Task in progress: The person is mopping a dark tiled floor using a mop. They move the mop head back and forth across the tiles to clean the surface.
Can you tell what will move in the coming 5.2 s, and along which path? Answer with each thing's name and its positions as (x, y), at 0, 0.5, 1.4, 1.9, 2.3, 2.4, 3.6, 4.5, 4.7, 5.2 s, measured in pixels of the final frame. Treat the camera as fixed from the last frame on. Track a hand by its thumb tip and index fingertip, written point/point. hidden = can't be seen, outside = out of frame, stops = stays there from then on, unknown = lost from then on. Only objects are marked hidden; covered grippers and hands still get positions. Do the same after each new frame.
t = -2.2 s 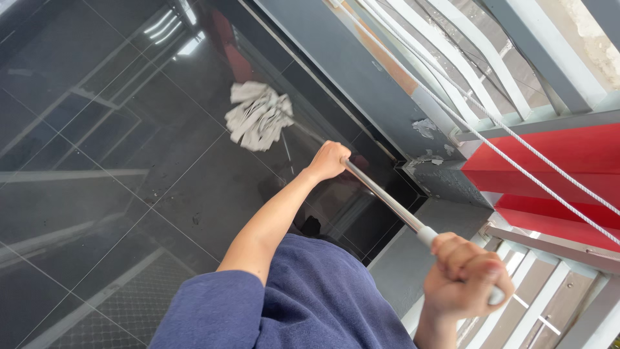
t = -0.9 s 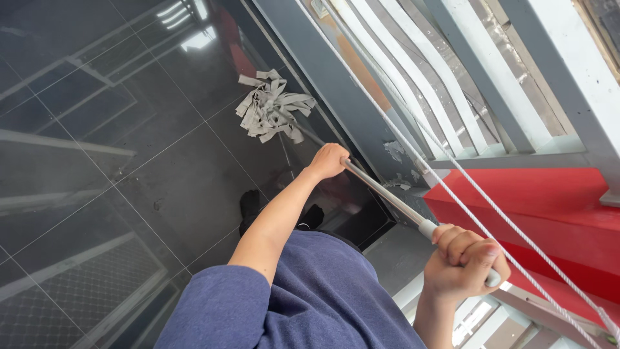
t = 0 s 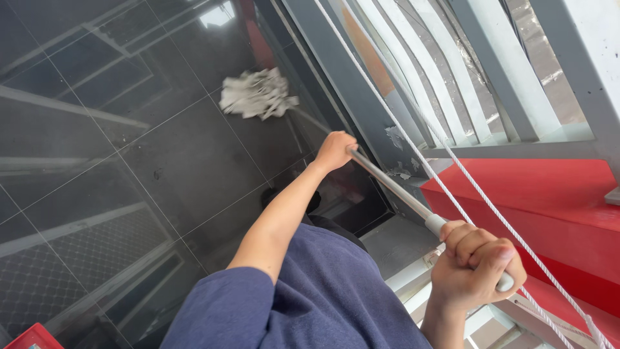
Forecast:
white strip mop with metal handle: (360, 159) (331, 179) (344, 193) (291, 214) (348, 210) (348, 213) (381, 229) (402, 252) (414, 249) (365, 259)
left hand: (354, 147)/(345, 151) (330, 168)/(319, 175) (353, 182)/(342, 182) (294, 202)/(289, 208) (354, 192)/(349, 192) (354, 194)/(348, 194) (378, 201)/(371, 202) (391, 228)/(384, 228) (403, 219)/(395, 219) (352, 240)/(347, 245)
right hand: (510, 247)/(472, 266) (504, 240)/(471, 267) (493, 342)/(452, 347) (449, 248)/(423, 277) outside outside outside outside outside (584, 323)/(544, 342)

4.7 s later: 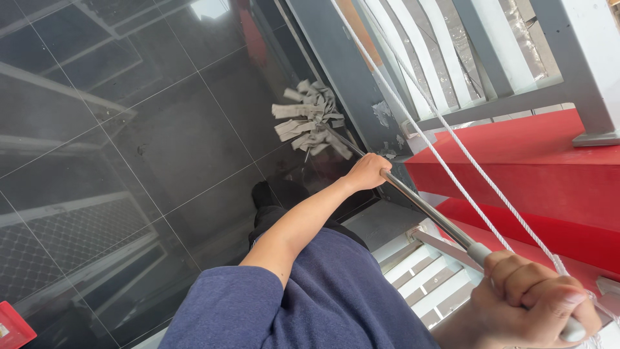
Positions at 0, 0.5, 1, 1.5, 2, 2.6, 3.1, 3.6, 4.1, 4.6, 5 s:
white strip mop with metal handle: (392, 179) (345, 199) (415, 176) (324, 182) (340, 157) (234, 164) (244, 138) (224, 141) (193, 111) (207, 39) (180, 102)
left hand: (385, 172)/(378, 173) (335, 196)/(329, 201) (406, 169)/(394, 168) (317, 176)/(309, 182) (342, 150)/(334, 152) (251, 167)/(245, 169) (273, 139)/(264, 140) (250, 143)/(245, 146) (224, 121)/(217, 124) (241, 58)/(233, 64) (207, 124)/(207, 129)
right hand: (589, 291)/(528, 312) (547, 214)/(511, 244) outside/(586, 296) (483, 192)/(466, 225) (510, 225)/(468, 258) (353, 135)/(348, 181) (336, 179)/(322, 227) (326, 132)/(322, 187) (281, 59)/(288, 118) outside/(286, 12) outside/(255, 11)

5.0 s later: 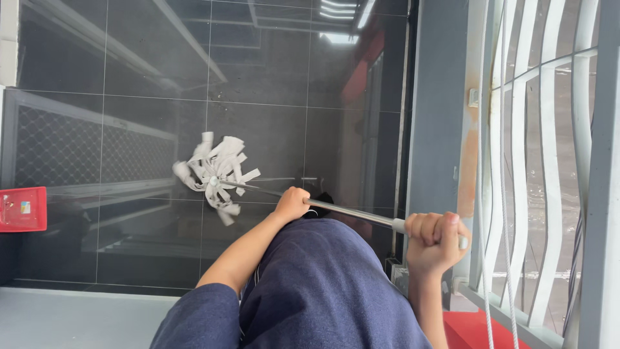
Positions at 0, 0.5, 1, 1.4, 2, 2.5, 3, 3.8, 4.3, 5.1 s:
white strip mop with metal handle: (316, 204) (411, 174) (348, 163) (375, 138) (406, 133) (373, 98) (418, 99) (392, 63) (378, 63) (453, 5)
left hand: (311, 201)/(307, 204) (403, 165)/(395, 167) (337, 165)/(330, 168) (361, 148)/(357, 145) (390, 145)/(385, 143) (357, 115)/(353, 111) (404, 117)/(400, 115) (381, 87)/(378, 85) (365, 91)/(360, 87) (431, 48)/(428, 40)
right hand: (463, 214)/(446, 242) (584, 278)/(533, 302) (510, 192)/(479, 218) (557, 188)/(506, 220) (607, 211)/(533, 240) (534, 131)/(486, 156) (584, 158)/(517, 184) (518, 88)/(466, 118) (549, 77)/(497, 111) outside/(546, 14)

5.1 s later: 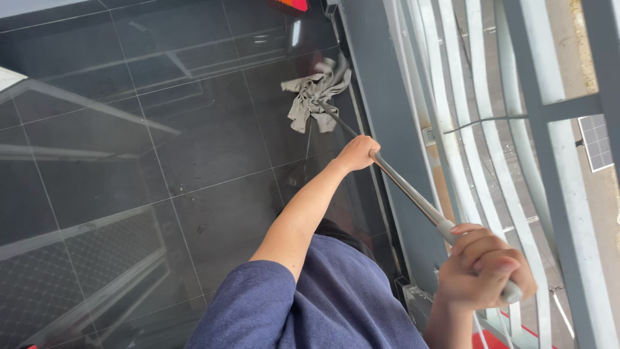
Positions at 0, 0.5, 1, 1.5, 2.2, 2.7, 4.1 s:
white strip mop with metal handle: (381, 162) (319, 178) (380, 131) (344, 124) (345, 85) (295, 102) (225, 95)
left hand: (371, 153)/(365, 149) (308, 179)/(305, 182) (362, 132)/(356, 131) (334, 134)/(327, 137) (346, 97)/(340, 100) (296, 120)/(293, 123) (243, 119)/(238, 126)
right hand: (512, 260)/(476, 270) (469, 151)/(451, 183) (584, 164)/(531, 207) (541, 98)/(505, 146) (483, 93)/(449, 151) (458, 37)/(435, 87) outside/(326, 17)

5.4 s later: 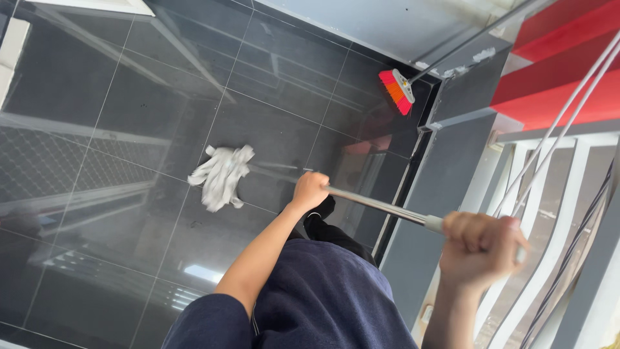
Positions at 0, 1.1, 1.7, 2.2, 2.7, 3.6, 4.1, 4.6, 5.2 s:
white strip mop with metal handle: (335, 191) (287, 178) (297, 99) (227, 131) (260, 55) (238, 42) outside (239, 44) outside
left hand: (325, 188)/(323, 188) (294, 179)/(289, 182) (315, 110)/(309, 113) (247, 146)/(245, 151) (290, 67)/(287, 71) (262, 80)/(252, 79) (287, 17)/(280, 20) (253, 81)/(252, 85) outside
right hand: (516, 219)/(484, 253) (425, 132)/(417, 178) (431, 77)/(418, 136) (302, 14)/(312, 60) (319, 29)/(321, 101) outside outside outside outside

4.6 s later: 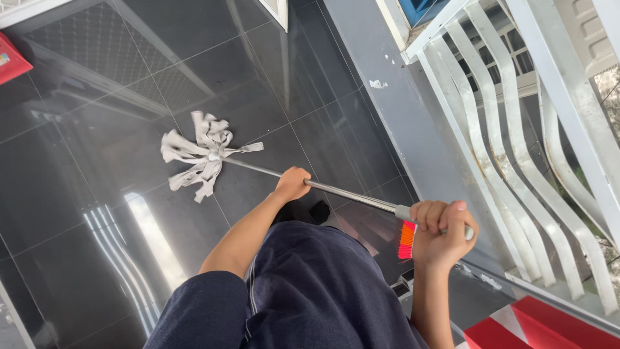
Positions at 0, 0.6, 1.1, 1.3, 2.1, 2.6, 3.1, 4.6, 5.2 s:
white strip mop with metal handle: (316, 185) (385, 159) (258, 146) (265, 131) (261, 103) (252, 85) (276, 61) (206, 32) outside
left hand: (306, 184)/(303, 186) (383, 157)/(374, 156) (263, 155)/(260, 157) (274, 145)/(269, 143) (276, 124)/(272, 125) (275, 113)/(268, 111) (300, 88)/(291, 88) (220, 66)/(219, 67) (293, 9)/(285, 7)
right hand: (464, 202)/(446, 230) (510, 248)/(479, 277) (371, 132)/(363, 161) (383, 119)/(372, 151) (389, 67)/(365, 118) (336, 50)/(323, 104) (377, 22)/(359, 83) outside outside

